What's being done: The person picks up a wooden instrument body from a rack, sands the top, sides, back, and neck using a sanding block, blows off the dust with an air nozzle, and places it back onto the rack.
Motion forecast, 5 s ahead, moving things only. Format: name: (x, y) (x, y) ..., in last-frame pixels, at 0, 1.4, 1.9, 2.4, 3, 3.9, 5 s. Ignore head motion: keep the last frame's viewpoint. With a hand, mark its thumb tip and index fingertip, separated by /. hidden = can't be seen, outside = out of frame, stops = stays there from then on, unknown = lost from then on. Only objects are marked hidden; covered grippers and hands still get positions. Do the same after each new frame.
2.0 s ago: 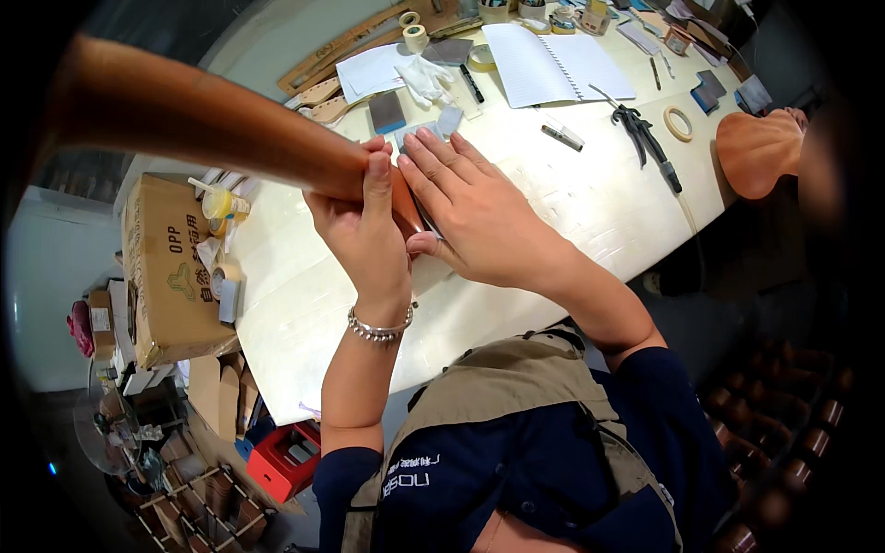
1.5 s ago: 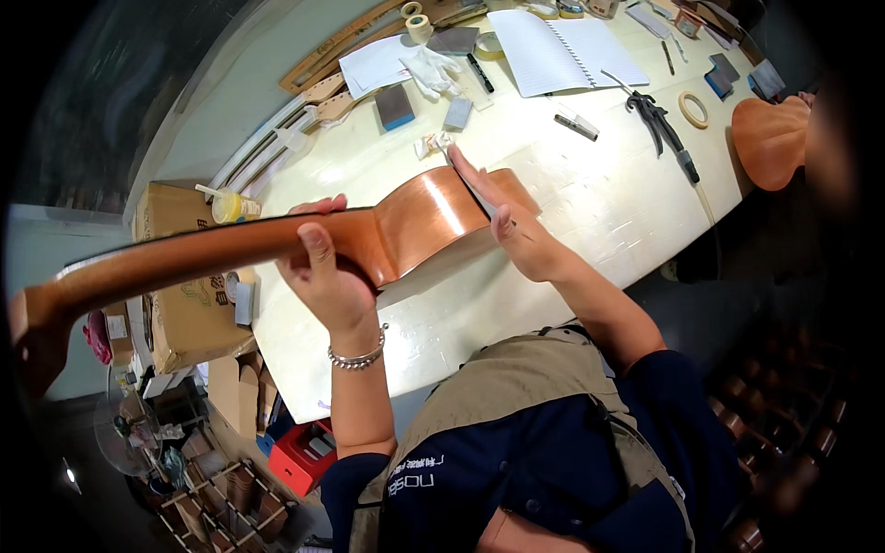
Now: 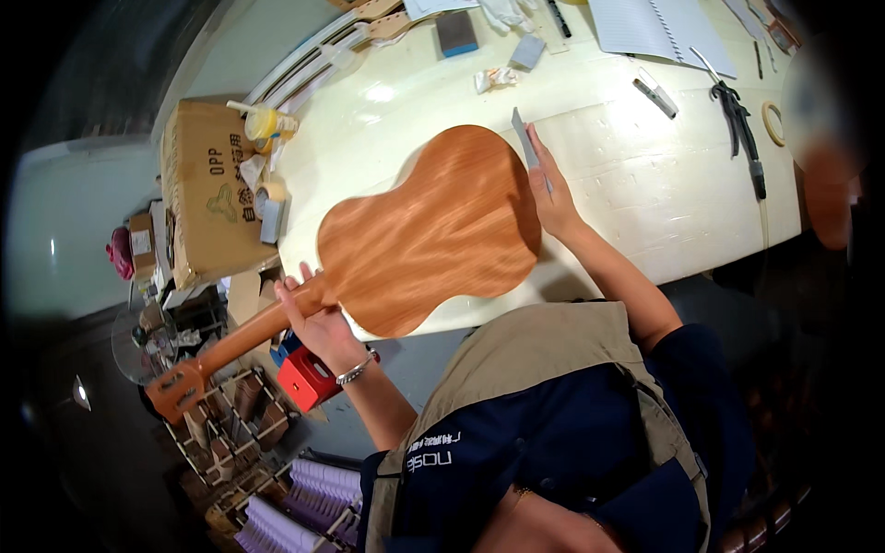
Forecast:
wooden ukulele with slotted headstock: (394, 249) (415, 270) (424, 272) (416, 256) (424, 243) (418, 269) (444, 232)
flat grey sanding block: (528, 145) (447, 165) (393, 225) (496, 254) (334, 291) (419, 220) (614, 239)
left hand: (273, 298)/(286, 284) (282, 333)/(305, 348) (289, 337)/(312, 353) (276, 318)/(295, 334) (277, 321)/(299, 340) (284, 325)/(305, 339) (522, 238)/(538, 202)
right hand: (521, 174)/(516, 141) (437, 225)/(429, 177) (421, 296)/(402, 246) (511, 289)/(507, 241) (408, 280)/(382, 233) (439, 288)/(421, 237) (594, 280)/(610, 245)

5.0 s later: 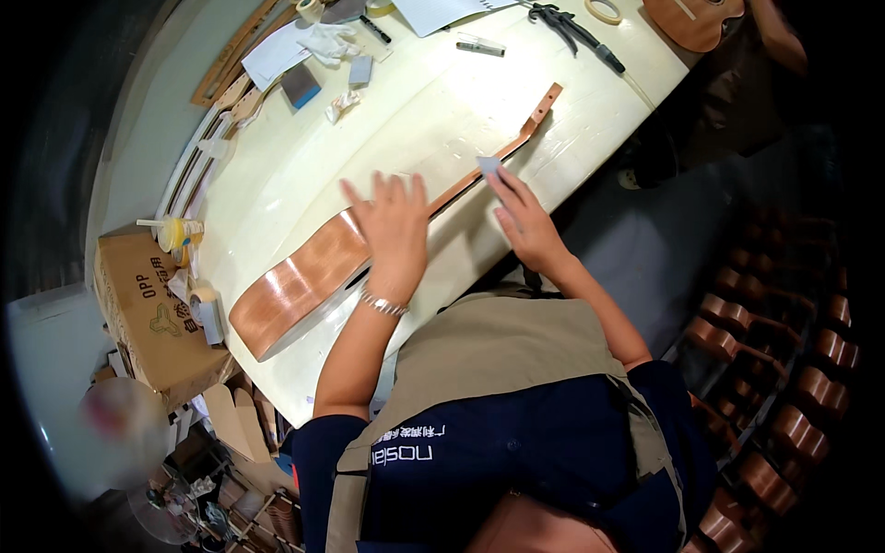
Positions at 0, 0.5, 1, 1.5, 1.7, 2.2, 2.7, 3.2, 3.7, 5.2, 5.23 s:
wooden ukulele with slotted headstock: (343, 246) (358, 235) (365, 232) (371, 229) (371, 227) (367, 232) (366, 242) (368, 258) (365, 259) (361, 235) (361, 231)
flat grey sanding block: (491, 169) (409, 211) (395, 201) (448, 177) (470, 157) (544, 76) (536, 67) (499, 114) (408, 203) (414, 177) (395, 190)
left hand: (415, 219)/(409, 177) (382, 248)/(348, 205) (378, 249)/(347, 208) (373, 254)/(343, 209) (374, 252)/(345, 207) (371, 258)/(340, 214) (400, 279)/(382, 250) (423, 283)/(395, 247) (429, 283)/(396, 243) (372, 253)/(338, 215) (375, 257)/(337, 214)
right hand: (496, 215)/(491, 177) (422, 264)/(403, 216) (417, 239)/(400, 204) (468, 202)/(452, 170) (473, 200)/(469, 165) (536, 115)/(528, 88) (541, 107)/(539, 69) (507, 150)/(507, 110) (432, 244)/(414, 206) (422, 226)/(409, 189) (404, 242)/(390, 203)

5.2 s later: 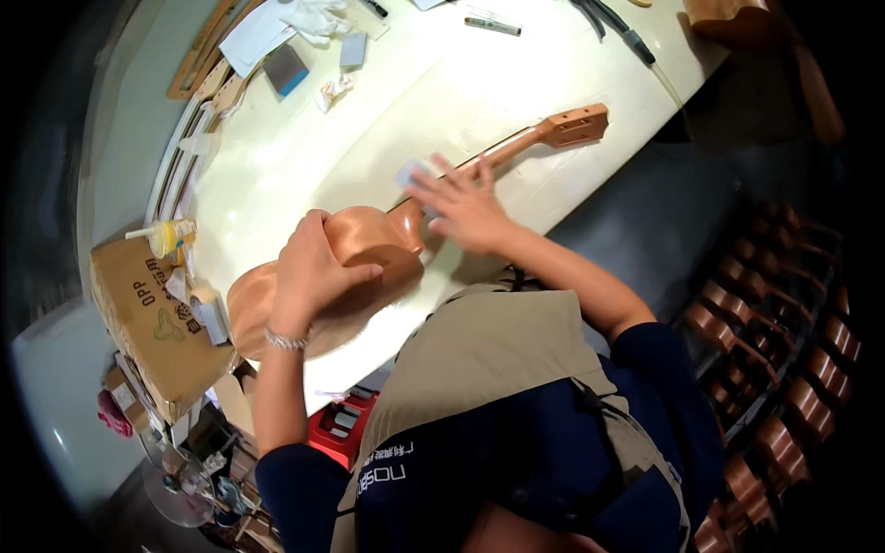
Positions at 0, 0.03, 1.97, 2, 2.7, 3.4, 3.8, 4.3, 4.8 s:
wooden ukulele with slotted headstock: (362, 249) (362, 247) (397, 278) (398, 278) (411, 253) (386, 272) (397, 282) stops
flat grey sanding block: (416, 177) (395, 193) (587, 110) (603, 109) (613, 84) (572, 62) (528, 93) (490, 146) (512, 135)
left hand: (375, 270)/(335, 228) (379, 274)/(334, 229) (417, 301)/(352, 273) (419, 297)/(355, 268) (449, 182)/(446, 177) (415, 179)/(403, 177) (462, 197)/(461, 176) (468, 204)/(467, 180) (470, 205)/(469, 179)
right hand: (427, 230)/(411, 191) (408, 249)/(391, 208) (571, 154)/(583, 117) (590, 148)/(601, 115) (624, 122)/(615, 87) (611, 114)/(595, 71) (539, 131)/(542, 86) (510, 180)/(503, 132) (524, 178)/(518, 136)

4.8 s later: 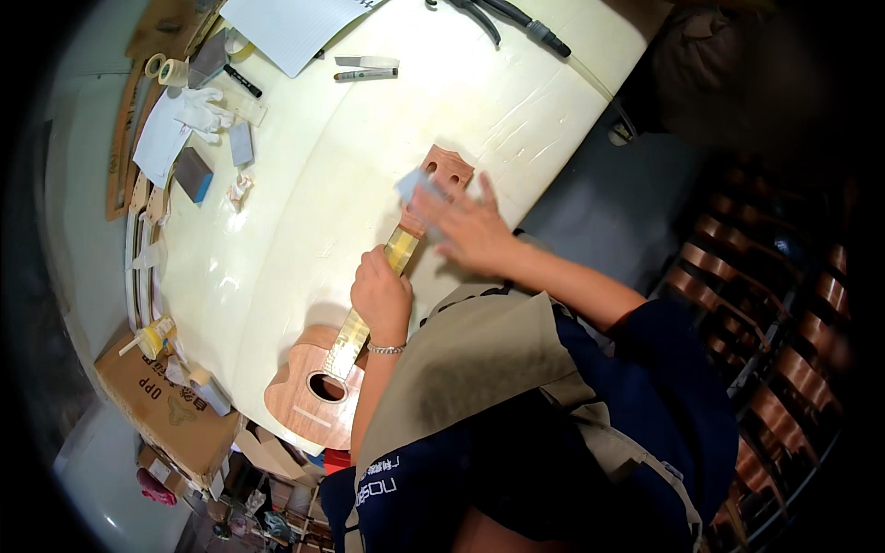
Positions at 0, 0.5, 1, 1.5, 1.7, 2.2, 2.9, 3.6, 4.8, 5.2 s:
wooden ukulele with slotted headstock: (336, 365) (336, 368) (339, 401) (456, 461) (493, 478) (514, 504) (490, 524) (510, 539) (506, 436) (540, 523)
flat grey sanding block: (419, 189) (415, 109) (346, 136) stops
black air blow gun: (505, 12) (505, 12) (476, 6) (416, 502) (483, 520) (528, 446) (522, 431) (515, 463) (466, 23) (480, 12)
left hand: (392, 272)/(383, 251) (411, 262)/(390, 247) (381, 296)/(365, 302) (406, 462)/(396, 460) (439, 499)/(433, 499) outside outside outside (490, 526)/(498, 522) outside
right hand: (437, 239)/(422, 196) (408, 155)/(397, 110) (491, 40)/(508, 3) (452, 443)/(434, 405) (495, 467)/(482, 430) (532, 406)/(540, 381) (518, 387)/(520, 359) (516, 411)/(517, 381) (435, 19)/(454, 28) (389, 7)/outside

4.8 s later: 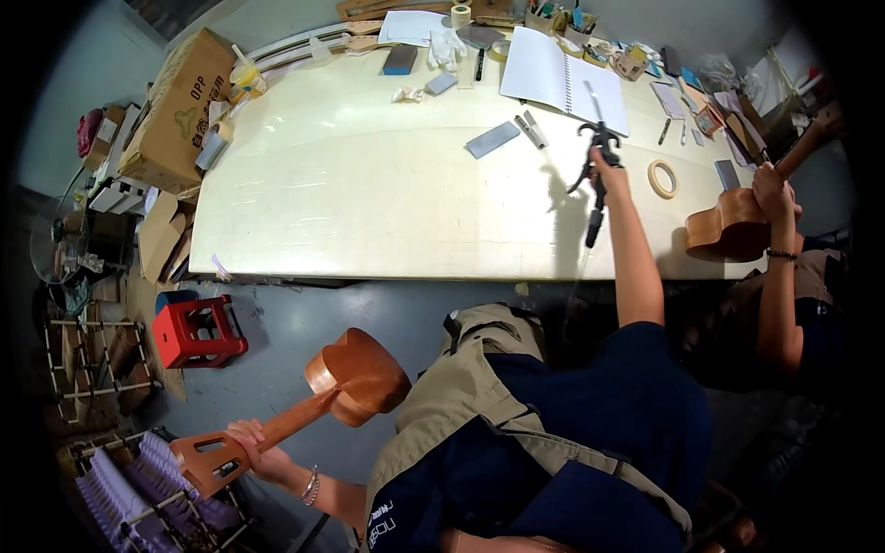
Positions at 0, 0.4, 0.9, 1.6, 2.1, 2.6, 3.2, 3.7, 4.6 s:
wooden ukulele with slotted headstock: (343, 387) (269, 478) (382, 494) (337, 491) (338, 496) (324, 502) hidden hidden hidden
black air blow gun: (599, 163) (610, 172) hidden hidden hidden hidden (614, 176) stops
left hand: (239, 433)/(246, 442) outside (351, 542)/(352, 539) (330, 538)/(334, 543) (328, 539)/(332, 541) (317, 531)/(323, 531) (301, 423)/(311, 424) (132, 193)/(129, 186) (142, 143)/(129, 126)
right hand: (587, 152)/(589, 169) (576, 126)/(602, 117) (339, 296)/(325, 287) (371, 377)/(361, 375) (383, 381)/(375, 380) (382, 374)/(374, 373) (319, 350)/(319, 349) (270, 249)/(266, 248) (257, 237)/(255, 236)

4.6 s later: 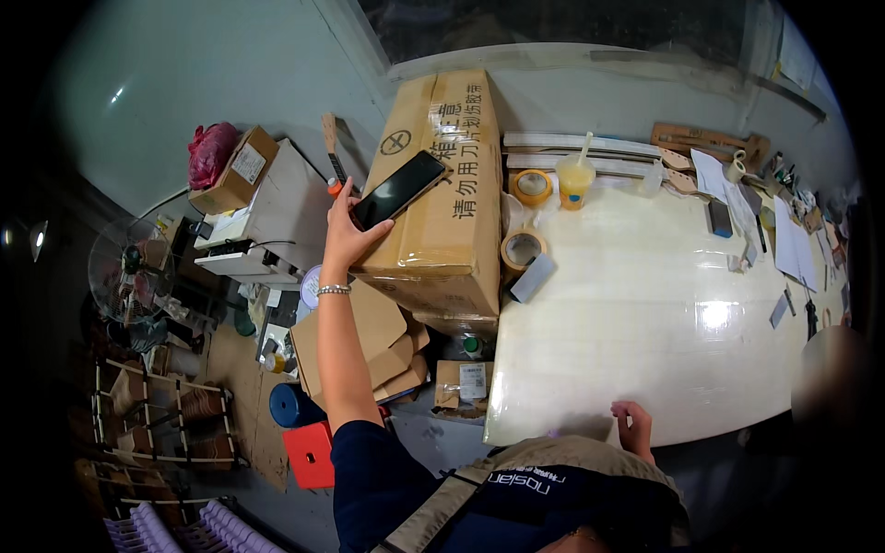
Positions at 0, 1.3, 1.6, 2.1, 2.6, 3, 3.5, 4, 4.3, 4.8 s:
wooden ukulele with inlaid soundhole ring: outside outside outside outside outside outside outside outside (675, 501) (692, 415)
left hand: (387, 223)/(348, 179) (402, 224)/(349, 193) (380, 272)/(310, 276) outside outside outside outside unknown
right hand: (620, 408)/(616, 406) (618, 405)/(616, 402) (623, 398)/(618, 392) (631, 439)/(617, 413) (612, 534)/(587, 535) outside outside (682, 501)/(674, 492) (733, 399)/(708, 400) (762, 361)/(739, 359)

